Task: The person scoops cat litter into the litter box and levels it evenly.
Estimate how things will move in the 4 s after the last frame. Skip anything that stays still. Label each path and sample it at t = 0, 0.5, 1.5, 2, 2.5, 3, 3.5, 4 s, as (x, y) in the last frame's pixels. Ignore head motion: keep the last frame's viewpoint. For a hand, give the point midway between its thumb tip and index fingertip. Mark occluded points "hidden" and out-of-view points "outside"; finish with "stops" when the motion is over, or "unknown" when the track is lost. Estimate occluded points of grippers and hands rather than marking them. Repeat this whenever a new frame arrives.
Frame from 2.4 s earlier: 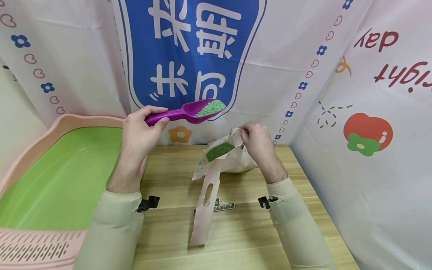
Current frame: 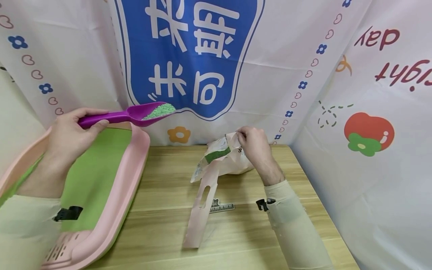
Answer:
purple plastic scoop: (132, 116) (112, 118) (77, 123) (78, 134) (82, 141) (79, 145) (79, 149) (77, 151)
left hand: (102, 116) (81, 119) (45, 123) (45, 132) (50, 139) (45, 141) (48, 144) (49, 146)

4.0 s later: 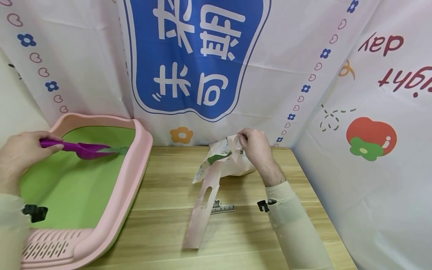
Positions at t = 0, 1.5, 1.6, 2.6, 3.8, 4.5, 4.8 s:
purple plastic scoop: (81, 149) (77, 145) (77, 145) (87, 122) (148, 135) (174, 152) (185, 158)
left hand: (54, 143) (56, 139) (56, 139) (63, 119) (125, 131) (152, 149) (164, 156)
right hand: (233, 136) (232, 137) (232, 137) (238, 129) stops

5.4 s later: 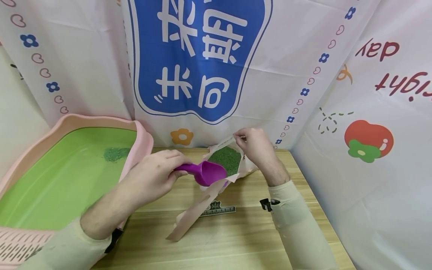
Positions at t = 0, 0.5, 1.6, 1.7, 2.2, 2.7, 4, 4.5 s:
purple plastic scoop: (200, 171) (203, 175) (214, 175) (213, 175) (216, 176) (219, 176) (218, 170) (218, 169)
left hand: (183, 168) (187, 172) (205, 176) (205, 177) (207, 177) (207, 177) (200, 170) (200, 170)

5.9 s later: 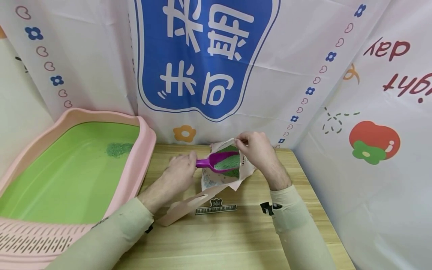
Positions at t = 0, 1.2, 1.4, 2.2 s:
purple plastic scoop: (213, 163) (199, 159) (196, 158) (177, 147)
left hand: (185, 168) (175, 162) (171, 160) (149, 151)

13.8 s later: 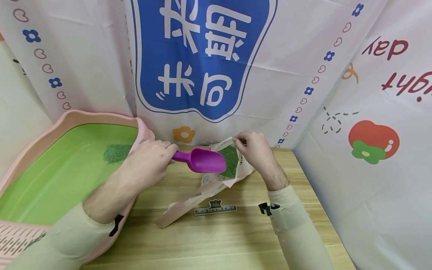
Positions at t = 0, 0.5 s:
purple plastic scoop: (193, 159) (204, 163)
left hand: (168, 157) (179, 160)

